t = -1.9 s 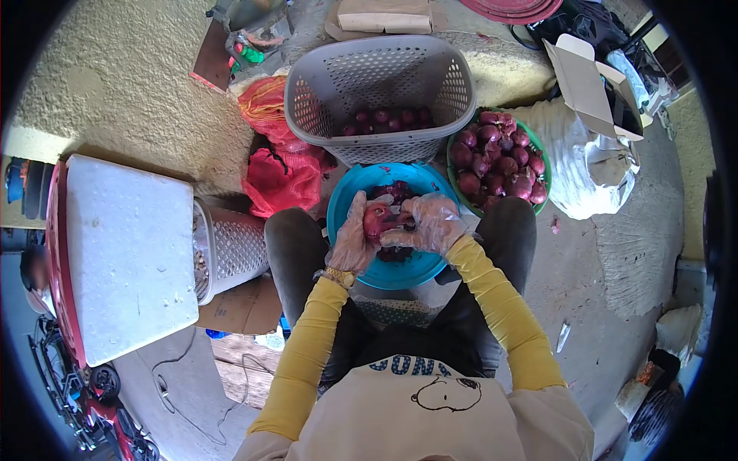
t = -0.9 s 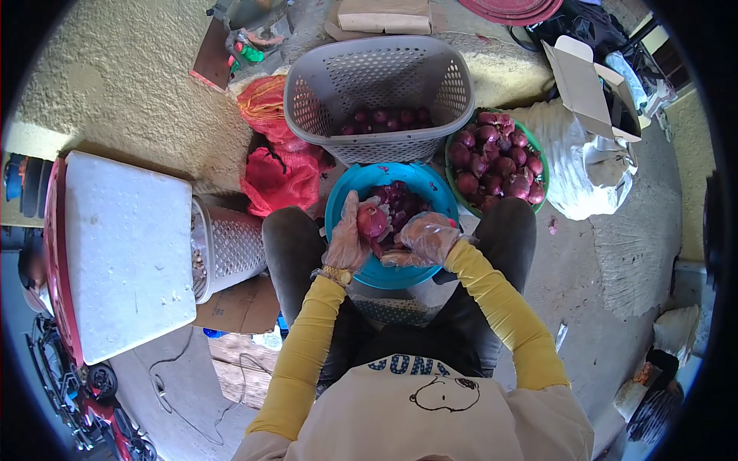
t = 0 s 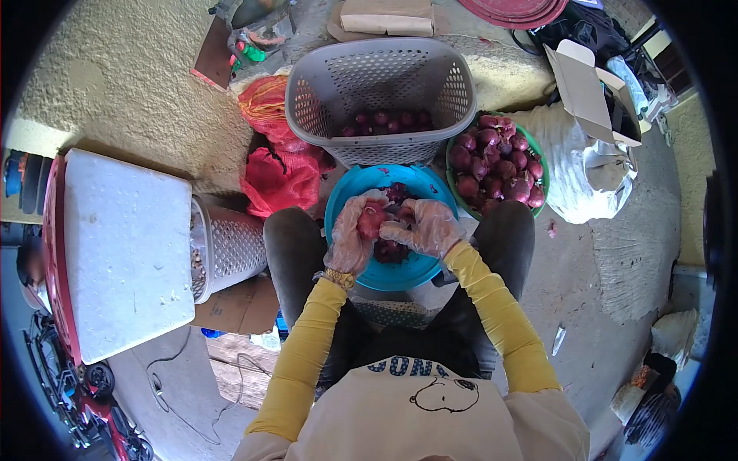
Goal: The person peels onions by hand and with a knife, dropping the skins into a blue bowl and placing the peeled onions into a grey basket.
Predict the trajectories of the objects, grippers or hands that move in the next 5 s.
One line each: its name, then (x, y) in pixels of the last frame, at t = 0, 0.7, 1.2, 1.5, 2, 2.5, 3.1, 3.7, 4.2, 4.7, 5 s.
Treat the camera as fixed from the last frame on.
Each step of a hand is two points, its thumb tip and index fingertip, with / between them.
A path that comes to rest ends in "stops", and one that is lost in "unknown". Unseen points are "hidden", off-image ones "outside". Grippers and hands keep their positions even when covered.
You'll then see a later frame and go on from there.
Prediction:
red onion: (371, 220) (373, 224) (372, 224) (373, 224) (373, 225) (374, 225) (358, 217) stops
left hand: (357, 199)/(374, 198) (353, 195)/(377, 202) (348, 196)/(373, 203) (346, 195)/(371, 202) (349, 194)/(379, 203) (350, 195)/(377, 205) (331, 195)/(359, 197) (337, 197)/(356, 194) (330, 198)/(351, 195) stops
right hand: (382, 236)/(401, 218) (381, 238)/(398, 229) (383, 253)/(402, 242) (382, 239)/(404, 222) (382, 234)/(397, 223) (382, 245)/(400, 239) (393, 272)/(407, 250) (392, 260)/(415, 234) (391, 249)/(413, 224) (392, 235)/(420, 229) (394, 250)/(420, 228)

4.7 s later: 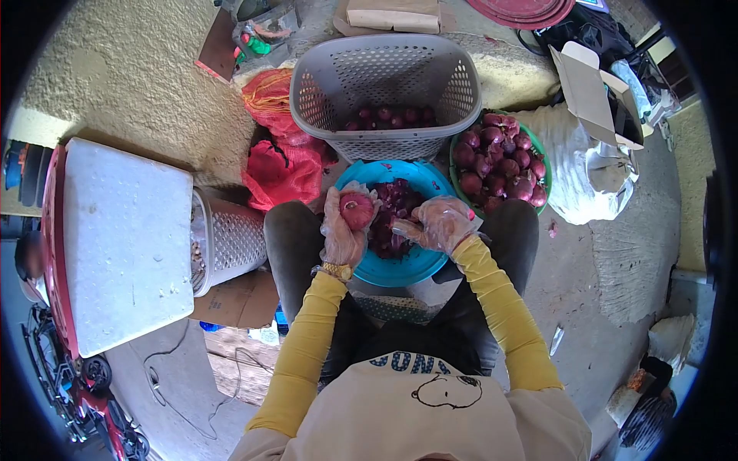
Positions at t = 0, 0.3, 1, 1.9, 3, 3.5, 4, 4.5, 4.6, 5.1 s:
red onion: (356, 210) (359, 209) (376, 215) stops
left hand: (330, 189)/(351, 187) (334, 188)/(353, 186) (361, 192)/(380, 193) (365, 197)/(379, 194) (364, 193)/(385, 194) (384, 212)/(379, 201) (359, 190)/(381, 193) stops
right hand: (396, 229)/(423, 224) (397, 244)/(424, 224) (383, 236)/(403, 217) (384, 231)/(400, 227) (388, 223)/(396, 221) (388, 241)/(406, 233) (384, 233)/(403, 218) (387, 224)/(401, 227) (386, 230)/(403, 231) (386, 225)/(406, 216)

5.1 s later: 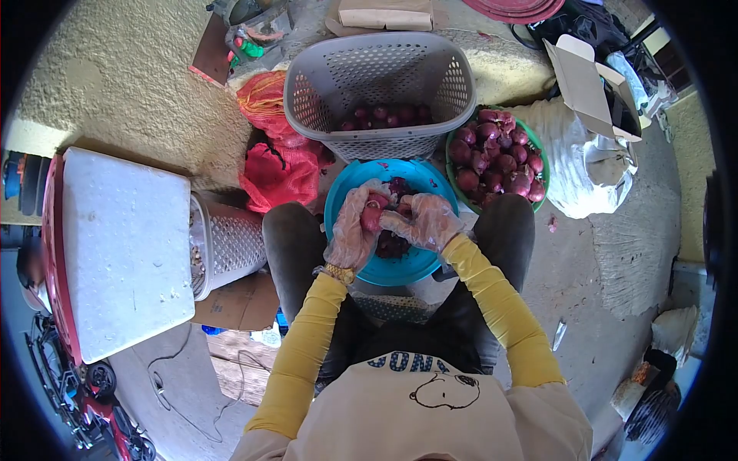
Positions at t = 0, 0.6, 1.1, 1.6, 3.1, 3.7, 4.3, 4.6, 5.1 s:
right hand: (382, 224)/(402, 215) (385, 223)/(403, 229) (384, 242)/(399, 225) (380, 230)/(394, 208) (384, 220)/(403, 210) (386, 225)/(404, 223) (386, 223)/(405, 206) (388, 218)/(406, 218) (390, 214)/(407, 224)

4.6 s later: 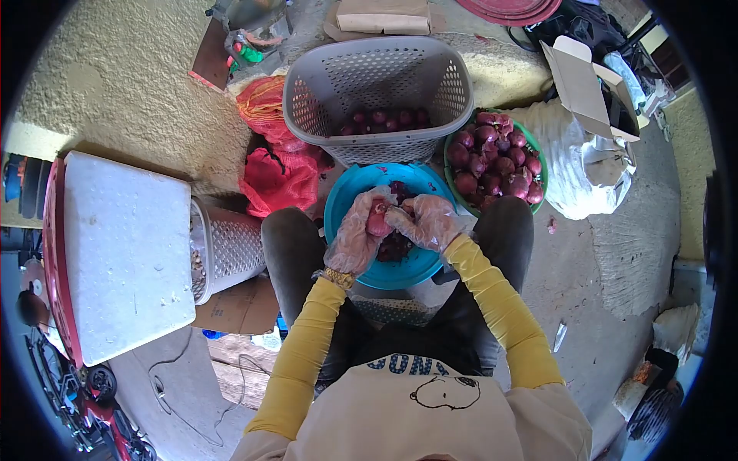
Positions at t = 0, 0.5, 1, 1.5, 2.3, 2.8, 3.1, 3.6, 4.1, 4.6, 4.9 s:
red onion: (378, 219) (380, 221) (377, 221) (378, 218) (373, 221) (361, 212) (355, 209) (351, 213) (365, 217) (368, 214) (354, 212)
left hand: (360, 197)/(381, 193) (362, 198)/(381, 195) (362, 198)/(380, 197) (358, 194)/(380, 195) (354, 196)/(371, 198) (336, 194)/(359, 195) (331, 193)/(351, 191) (326, 196)/(348, 194) (349, 196)/(363, 196) (351, 195)/(365, 189) (331, 195)/(352, 196)
right hand: (386, 222)/(405, 221) (388, 218)/(406, 228) (386, 230)/(397, 231) (384, 238)/(409, 215) (382, 248)/(402, 244) (392, 261)/(407, 247) (392, 253)/(412, 236) (393, 249)/(418, 228) (380, 227)/(396, 216) (381, 241)/(396, 239) (386, 251)/(405, 240)

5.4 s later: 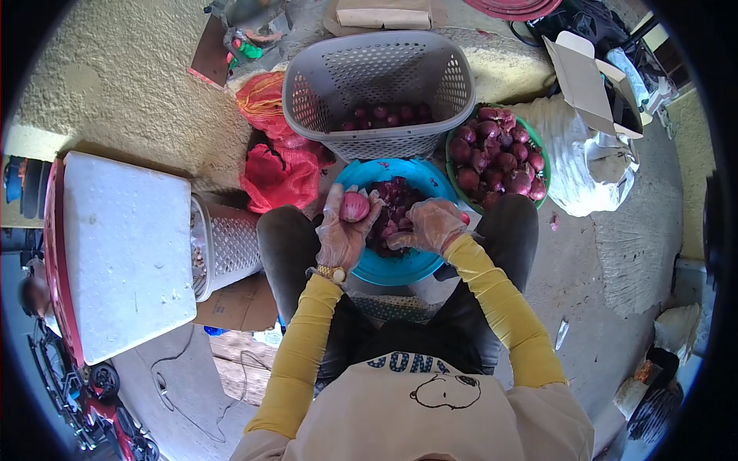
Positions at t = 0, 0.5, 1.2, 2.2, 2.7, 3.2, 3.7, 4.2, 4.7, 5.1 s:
red onion: (354, 206) (353, 208) (350, 209) (370, 212) (370, 211) (371, 211) (369, 210) (361, 211) (360, 210) (355, 208)
left hand: (327, 190)/(352, 189) (329, 193)/(345, 190) (329, 192)/(348, 188) (352, 191)/(371, 188) (350, 190)/(370, 188) (353, 190)/(375, 189) (349, 188)/(372, 189) (340, 197)/(354, 193) (340, 193)/(354, 189) (330, 191)/(351, 182)
right hand: (390, 240)/(415, 224) (391, 224)/(417, 219) (391, 229)/(417, 211) (379, 227)/(395, 209) (381, 226)/(400, 209) (381, 224)/(393, 207) (383, 245)/(402, 229) (395, 231)/(417, 223) (409, 229)/(417, 220) (404, 227)/(407, 221)

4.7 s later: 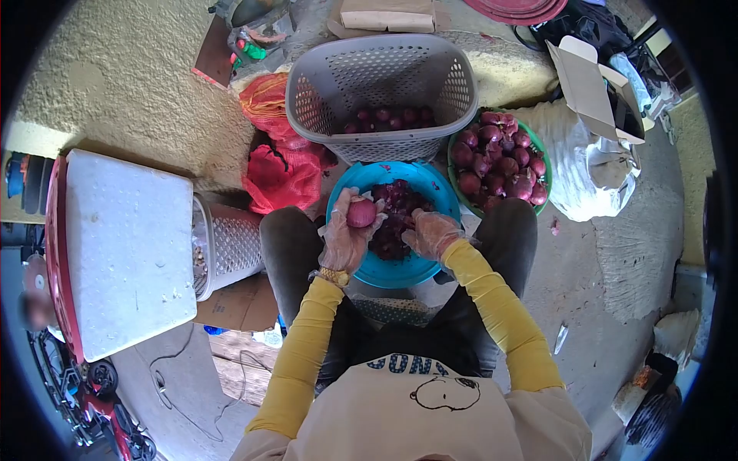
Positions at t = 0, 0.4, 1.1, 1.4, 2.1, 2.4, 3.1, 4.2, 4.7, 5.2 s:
red onion: (361, 213) (356, 211) (351, 214) (349, 220) (384, 236) (380, 217) (370, 178) (366, 130) (372, 148) (378, 152)
small knife with red handle: hidden (412, 219) (417, 233) (408, 225) (414, 209) (414, 209) (420, 166) (418, 133) (403, 137) (408, 141)
left hand: (342, 195)/(356, 192) (331, 194)/(353, 185) (321, 195)/(352, 189) (330, 194)/(350, 188) (399, 240)/(389, 192) (387, 236)/(373, 198) (350, 150)/(378, 157) (345, 108)/(374, 113) (357, 115)/(380, 133) (366, 117)/(387, 136)
right hand: (410, 232)/(418, 224) (405, 231)/(408, 224) (416, 224)/(404, 222) (408, 235)/(406, 229) (418, 216)/(419, 217) (417, 213)/(421, 218) (415, 159)/(403, 157) (413, 110)/(401, 117) (389, 163)/(412, 136) (391, 165)/(417, 141)

